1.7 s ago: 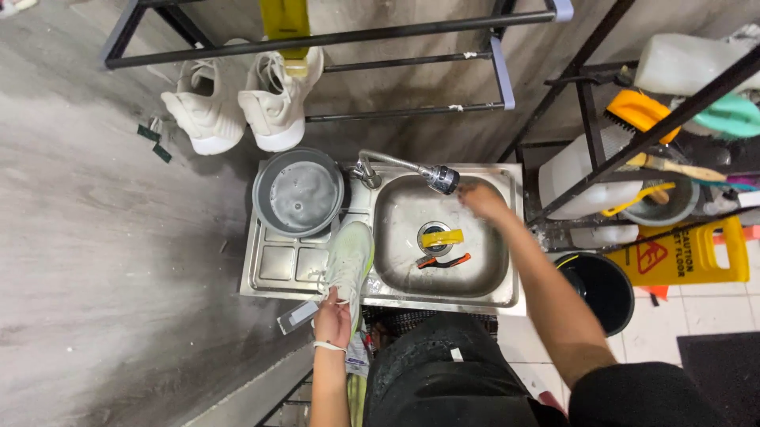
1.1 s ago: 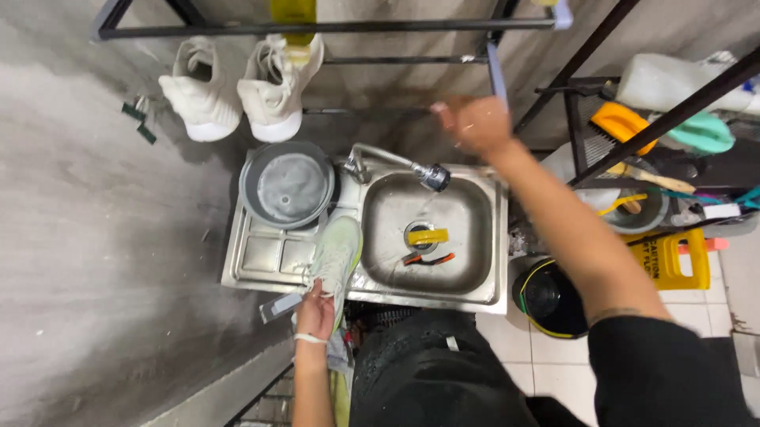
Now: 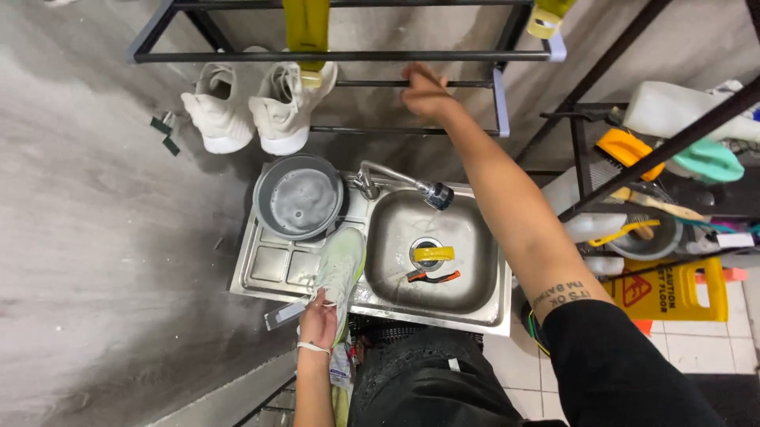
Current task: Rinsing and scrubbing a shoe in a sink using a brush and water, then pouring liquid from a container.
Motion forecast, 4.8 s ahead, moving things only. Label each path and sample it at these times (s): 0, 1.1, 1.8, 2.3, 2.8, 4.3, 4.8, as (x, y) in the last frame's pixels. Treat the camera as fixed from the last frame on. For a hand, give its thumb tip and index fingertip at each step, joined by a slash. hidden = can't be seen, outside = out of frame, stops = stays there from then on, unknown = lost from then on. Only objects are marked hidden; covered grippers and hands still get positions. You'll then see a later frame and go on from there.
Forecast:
white sneaker with neon green trim: (338, 270) (318, 277) (336, 272) (295, 267) (322, 268) stops
gray plastic basin: (299, 197) (299, 197) (299, 197) (299, 197) (298, 197) (419, 230) (459, 233)
left hand: (324, 291)/(329, 287) (316, 286)/(315, 295) (328, 289)/(329, 290) (286, 283)/(279, 297) (280, 226)/(264, 219) (386, 247)/(373, 222) (441, 202)/(438, 198)
right hand: (413, 96)/(404, 74) (417, 192)/(417, 197) (442, 145)/(440, 147) (436, 96)/(442, 104) (424, 189)/(415, 192) (453, 229)/(456, 214) (497, 240)/(499, 226)

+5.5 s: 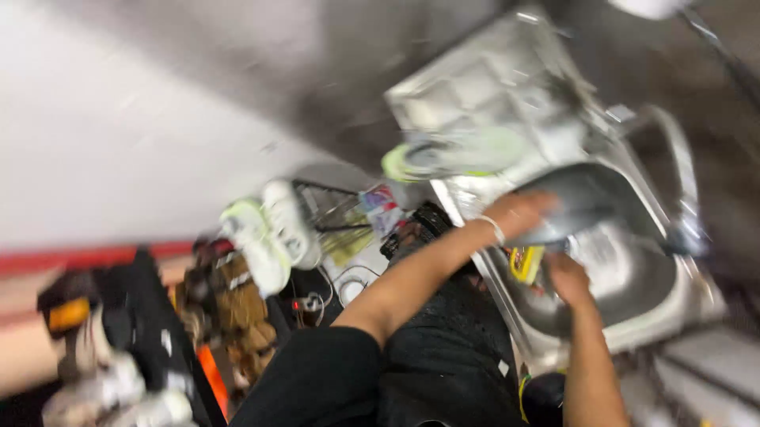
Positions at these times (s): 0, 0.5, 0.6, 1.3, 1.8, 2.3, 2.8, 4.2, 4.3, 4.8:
gray plastic basin: (568, 208) (602, 268) (578, 256) (553, 196) (533, 179) (573, 226) (550, 200) (565, 196) (561, 200) (615, 236)
yellow scrub brush: (526, 261) (526, 261) (526, 261) (479, 210) stops
left hand: (541, 216)/(557, 202) (586, 238)/(596, 216) (545, 223)/(546, 214) (491, 233)/(497, 229) (469, 222)/(472, 221) (599, 179)/(609, 187) (539, 177)/(554, 176) (500, 183)/(496, 169) (500, 189)/(506, 171) (489, 205)/(498, 194)
right hand: (548, 255)/(553, 258) (642, 269)/(655, 270) (623, 263)/(633, 260) (591, 220)/(603, 214) (592, 185)/(609, 177) (606, 257)/(626, 246) (574, 200)/(581, 193) (585, 245)/(596, 243) (588, 247)/(599, 245) (600, 295)/(616, 286)

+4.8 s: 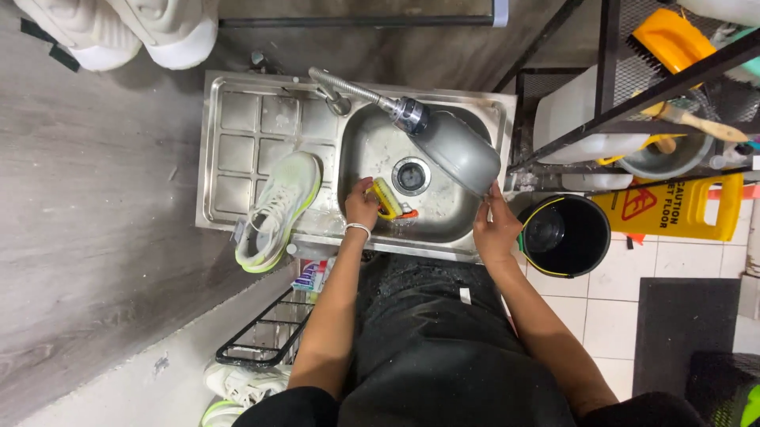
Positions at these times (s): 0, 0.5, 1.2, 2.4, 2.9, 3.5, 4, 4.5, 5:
gray plastic basin: (457, 152) (424, 160) stops
large white plastic jug: (588, 119) (588, 119) (605, 140) (533, 249) (517, 243) stops
left hand: (372, 196)/(373, 181) (374, 209)/(378, 199) (405, 207)/(413, 194) (361, 226)/(370, 219) (348, 234)/(355, 225) stops
right hand: (488, 201)/(490, 187) (452, 196)/(462, 191) (569, 147)/(640, 156) (529, 283)/(582, 224) (510, 270)/(548, 210) (507, 268)/(545, 207) (505, 268)/(544, 207) stops

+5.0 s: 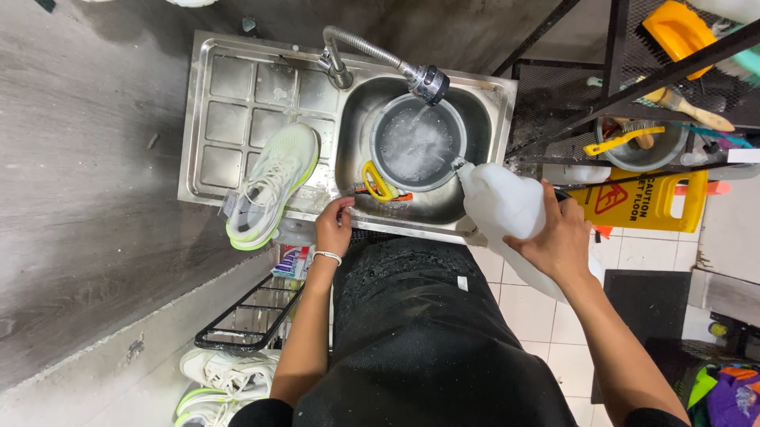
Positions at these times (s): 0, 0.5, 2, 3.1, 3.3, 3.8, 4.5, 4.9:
white sneaker with neon green trim: (273, 185) (273, 185) (273, 185) (278, 167) (266, 164) (270, 171) (192, 165) (161, 193)
large white plastic jug: (517, 217) (515, 215) (600, 133) (552, 105) stops
left hand: (345, 209)/(352, 199) (347, 206)/(354, 197) (332, 206)/(338, 199) (273, 214)/(258, 210) (265, 213)/(251, 193) (248, 201)/(251, 194) (156, 265)/(170, 268) (86, 348)/(119, 348)
right hand: (505, 243)/(548, 182) (504, 241)/(548, 181) (572, 157)/(640, 150) (409, 211)/(404, 203) (367, 214)/(366, 205) (268, 210)/(285, 192) (250, 187)/(223, 177) (219, 193)/(184, 192)

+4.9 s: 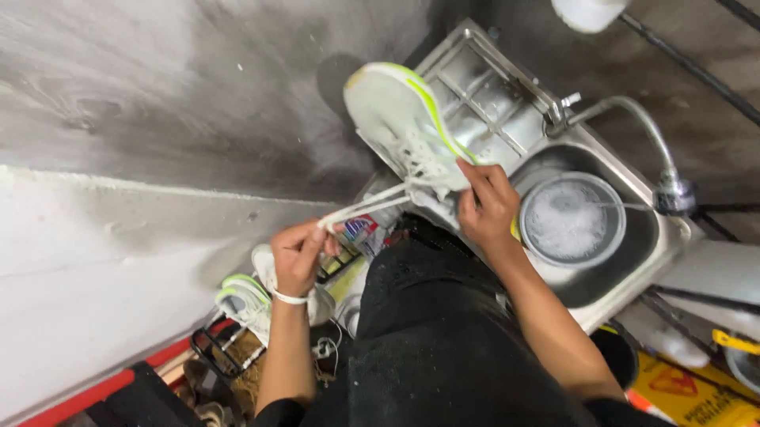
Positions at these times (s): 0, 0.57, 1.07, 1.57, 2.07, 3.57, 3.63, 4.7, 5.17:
white sneaker with neon green trim: (410, 136) (384, 153) (442, 132) (426, 198) (439, 186) (556, 146) (567, 145) (489, 231) (442, 215)
left hand: (326, 222)/(336, 236) (284, 337)/(300, 307) (415, 228)/(426, 209) (439, 250)/(448, 251) (343, 238)/(384, 272) (306, 215)/(295, 229) (319, 227)/(325, 229) (471, 259)/(484, 269) (464, 263)/(464, 267)
right hand: (477, 174)/(460, 157) (470, 197)/(448, 176) (505, 196)/(492, 176) (484, 219)/(472, 203) (484, 213)/(469, 199) (585, 228)/(593, 196) (600, 231)/(608, 196) (514, 258)/(507, 239) unknown

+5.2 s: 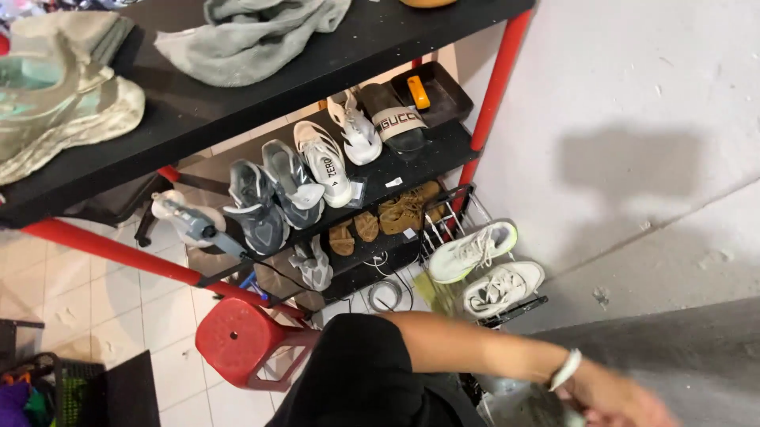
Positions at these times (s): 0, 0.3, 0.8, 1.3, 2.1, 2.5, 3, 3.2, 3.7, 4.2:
white sneaker with neon green trim: (629, 365) (628, 320) (624, 236) (580, 247) (618, 304) (626, 336) (621, 338) (632, 348) (625, 365) (650, 355)
left hand: (627, 423)/(624, 426) (530, 322)/(529, 340) (478, 337)/(482, 311) (601, 278)/(609, 274) (618, 314)/(612, 320) (616, 306)/(616, 316) (581, 334)/(606, 358) (521, 237)/(559, 259) (493, 265)/(485, 275) (604, 362)/(608, 356)

